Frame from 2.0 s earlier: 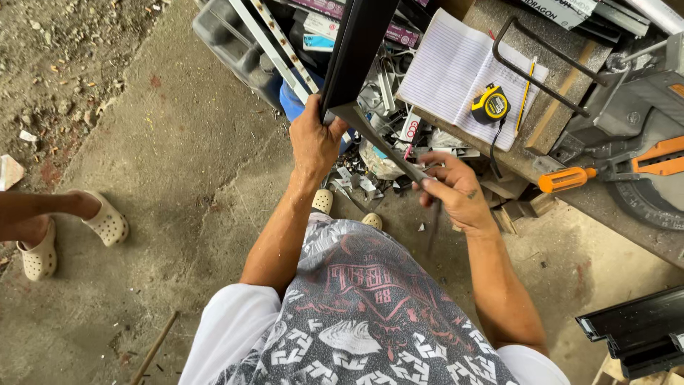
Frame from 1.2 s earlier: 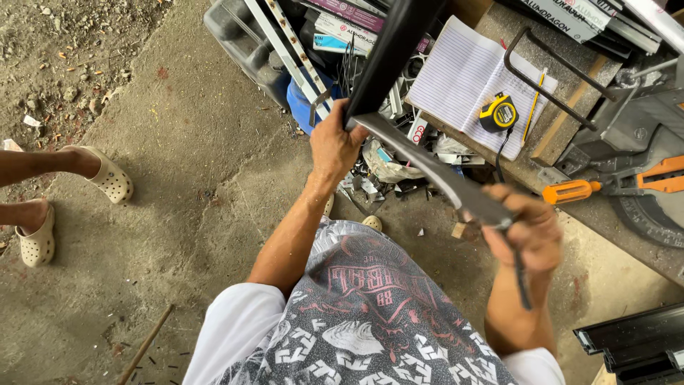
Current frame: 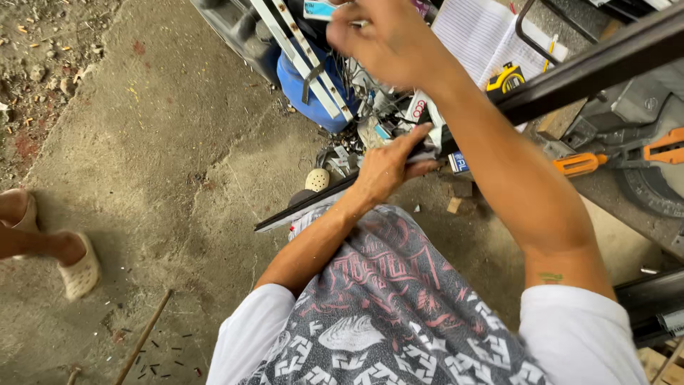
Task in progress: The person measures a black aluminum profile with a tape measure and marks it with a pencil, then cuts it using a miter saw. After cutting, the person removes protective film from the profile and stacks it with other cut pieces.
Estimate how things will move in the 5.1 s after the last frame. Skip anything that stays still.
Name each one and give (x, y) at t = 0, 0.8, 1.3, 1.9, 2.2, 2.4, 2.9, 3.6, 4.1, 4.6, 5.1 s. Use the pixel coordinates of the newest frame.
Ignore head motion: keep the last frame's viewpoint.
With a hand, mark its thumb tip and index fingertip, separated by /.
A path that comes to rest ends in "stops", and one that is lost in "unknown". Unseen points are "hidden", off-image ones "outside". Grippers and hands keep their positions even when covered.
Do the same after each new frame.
black aluminum profile bundle: (502, 112) (406, 97) (391, 99) (400, 86) (439, 97) (424, 93) (409, 84) (447, 103) (459, 114) (400, 96) (388, 116)
protective film strip: hidden (429, 113) (414, 108) (422, 131) (410, 126) (403, 120) (421, 141) (383, 103) (387, 60) (392, 125) (371, 140)
left hand: (433, 166)/(428, 128) (383, 124)/(398, 91) (363, 115)/(389, 89) (384, 119)/(390, 87) (413, 151)/(405, 97) (410, 129)/(397, 85) (404, 118)/(390, 88) (406, 152)/(392, 120) (408, 163)/(404, 127) (387, 159)/(400, 104) (361, 180)/(387, 138)
right hand: (335, 51)/(340, 19) (411, 128)/(413, 93) (425, 116)/(424, 105) (416, 157)/(425, 167) (405, 140)/(414, 154) (416, 144)/(423, 158) (414, 183)/(415, 193) (374, 69)/(373, 78) (388, 57)/(370, 69) (452, 135)/(467, 98) (418, 115)/(430, 126)

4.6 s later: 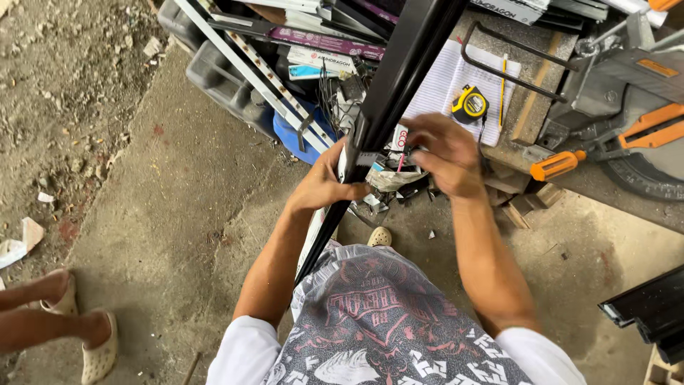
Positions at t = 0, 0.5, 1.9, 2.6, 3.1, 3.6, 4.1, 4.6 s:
black aluminum profile bundle: (369, 134) (359, 152) (364, 137) (349, 136) (348, 131) (345, 120) (358, 121) (449, 142)
protective film strip: (367, 159) (350, 175) (400, 149) (394, 151) (401, 145) (401, 155) (376, 189) (410, 167)
left hand: (367, 189)/(371, 140) (344, 212)/(363, 171) (359, 200)/(360, 146) (352, 191)/(346, 137) (354, 187)/(346, 137) (353, 169)/(336, 126) (365, 162)/(352, 144) (404, 203)/(394, 161)
right hand: (418, 159)/(421, 125) (387, 147)/(401, 154) (415, 161)/(419, 152) (433, 159)/(428, 149) (442, 139)/(451, 135) (432, 179)/(436, 188) (383, 248)/(389, 252) (365, 123)/(376, 129)

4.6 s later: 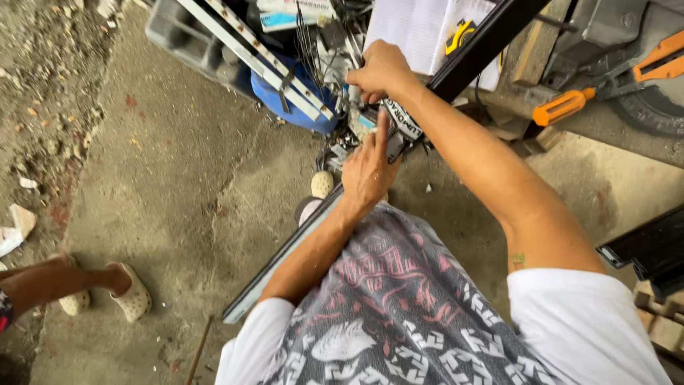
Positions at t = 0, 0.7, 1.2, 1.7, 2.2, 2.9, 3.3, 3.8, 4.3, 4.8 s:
black aluminum profile bundle: (444, 88) (372, 117) (352, 93) (392, 95) (426, 89) (411, 128) (257, 57) (205, 144) (353, 169) (425, 157)
protective film strip: (402, 120) (362, 143) (383, 121) (366, 118) (382, 128) (379, 153) (259, 76) (86, 115) (192, 152) (215, 172)
protective film strip: hidden hidden hidden hidden hidden hidden hidden (405, 174) (529, 187) (540, 121)
left hand: (398, 161)/(384, 115) (363, 176)/(368, 123) (358, 148)/(344, 101) (372, 141)/(357, 106) (390, 156)/(371, 121) (393, 178)/(394, 127) (296, 83)/(264, 37) (57, 116)/(87, 102) (180, 135)/(201, 137) (396, 181)/(394, 160)
right hand: (349, 74)/(362, 80) (390, 130)/(381, 104) (403, 141)/(410, 147) (361, 132)/(368, 147) (379, 133)/(387, 74) (398, 166)/(398, 85) (357, 135)/(346, 133) (415, 166)/(394, 171) (464, 177)/(455, 170) (445, 153)/(445, 140)

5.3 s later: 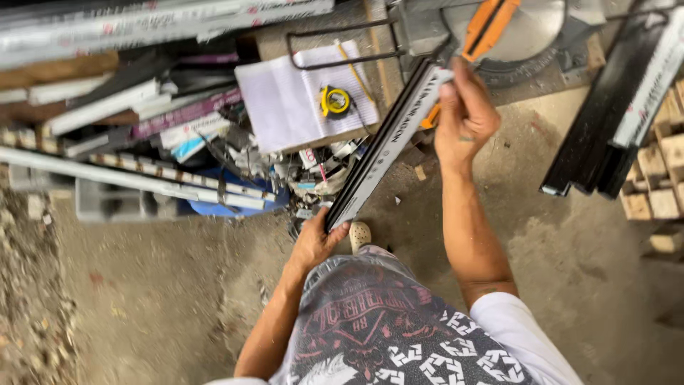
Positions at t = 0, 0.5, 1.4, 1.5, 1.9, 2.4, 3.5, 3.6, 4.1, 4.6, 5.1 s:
black aluminum profile bundle: (358, 190) (347, 208) (292, 152) (295, 156) (285, 171) (310, 178) (296, 174) (286, 177) (318, 200) (325, 201) (338, 211)
protective film strip: (228, 318) (265, 328) hidden hidden hidden hidden (235, 346) (226, 353) (268, 360) outside outside
protective film strip: (411, 123) (426, 110) (392, 178) (401, 172) (306, 179) (329, 183) (353, 185) (344, 189) (295, 215) (315, 211) (316, 207)
left hand: (348, 226)/(336, 216) (354, 221)/(337, 215) (306, 164)/(295, 156) (310, 169)/(296, 155) (299, 181)/(291, 172) (329, 197)/(307, 180) (307, 183)/(289, 187) (300, 188)/(281, 192) (326, 205)/(310, 206) (327, 224)/(314, 220) (335, 233)/(332, 224)
right hand: (446, 85)/(455, 68) (466, 70)/(463, 74) (487, 193)/(492, 185) (509, 177)/(516, 166) (454, 149)/(457, 121) (329, 189)/(333, 183) (378, 189)/(383, 192) (378, 199)/(380, 200) (296, 195)/(307, 190) (373, 188)/(367, 181) (306, 190)/(309, 178)

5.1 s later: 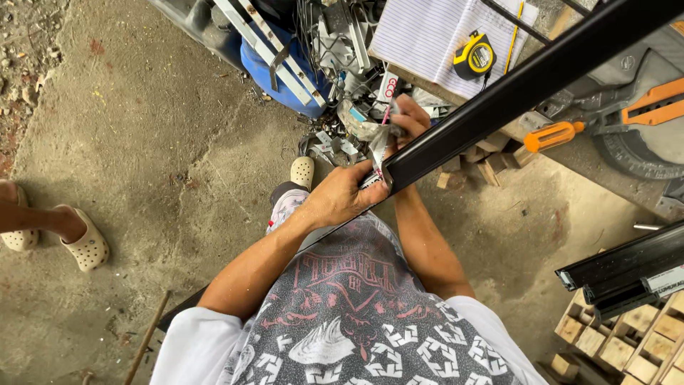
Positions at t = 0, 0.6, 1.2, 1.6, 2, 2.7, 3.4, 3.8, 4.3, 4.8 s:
black aluminum profile bundle: (404, 169) (408, 181) (362, 142) (361, 153) (351, 140) (379, 161) (314, 121) (365, 138) (413, 125) (400, 166)
protective film strip: (206, 283) (201, 291) hidden hidden hidden hidden hidden hidden hidden (234, 264)
protective film strip: (381, 148) (389, 161) (343, 149) (340, 159) (376, 154) (358, 163) (363, 171) (347, 151) (363, 163) (361, 151)
left hand: (389, 188)/(384, 175) (389, 206)/(370, 182) (351, 166)/(350, 135) (345, 172)/(351, 144) (338, 163)/(340, 137) (363, 183)/(357, 168) (310, 140)/(312, 137) (352, 165)/(347, 156) (372, 173)/(362, 168) (377, 180)/(374, 175)
right hand: (384, 125)/(397, 116) (391, 134)/(386, 132) (397, 170)/(414, 133) (364, 161)/(366, 144) (388, 171)/(387, 163) (386, 135)/(386, 126) (395, 199)/(396, 205) (349, 188)/(354, 192) (342, 134)/(335, 144) (466, 138)/(453, 125)

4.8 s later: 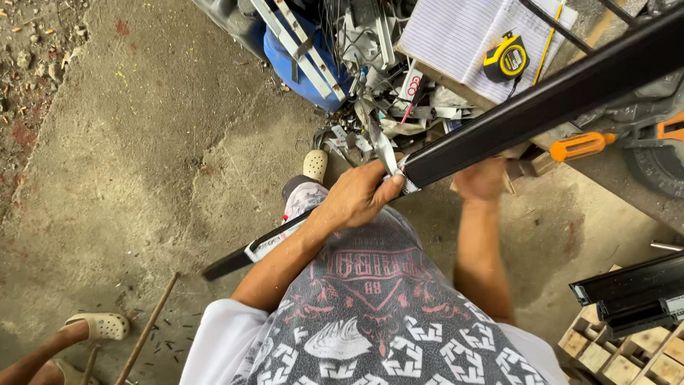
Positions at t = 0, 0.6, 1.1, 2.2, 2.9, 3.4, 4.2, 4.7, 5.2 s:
black aluminum profile bundle: (422, 168) (429, 200) (437, 236) (443, 238) (432, 206) (432, 201) (398, 132) (402, 132) (400, 119)
protective film strip: (252, 252) (251, 249) (231, 236) (235, 241) (234, 261) (235, 262) (248, 249) (254, 243) (259, 238)
protective film strip: (385, 150) (394, 163) (425, 161) (424, 172) (409, 180) (408, 200) (410, 171) (403, 174) (408, 177)
left hand: (399, 180)/(395, 174) (403, 198)/(399, 208) (416, 228)/(422, 230) (421, 243)/(414, 193) (405, 219)/(397, 198) (399, 212)/(400, 195) (386, 168)/(382, 130) (388, 159)/(376, 125) (392, 145)/(382, 113)
right hand: (491, 144)/(478, 130) (398, 135)/(406, 133) (438, 85)/(446, 67) (426, 98)/(423, 100) (432, 168)/(428, 148) (418, 177)/(414, 175) (413, 194)/(422, 201) (407, 190)/(408, 205) (413, 205)/(407, 216)

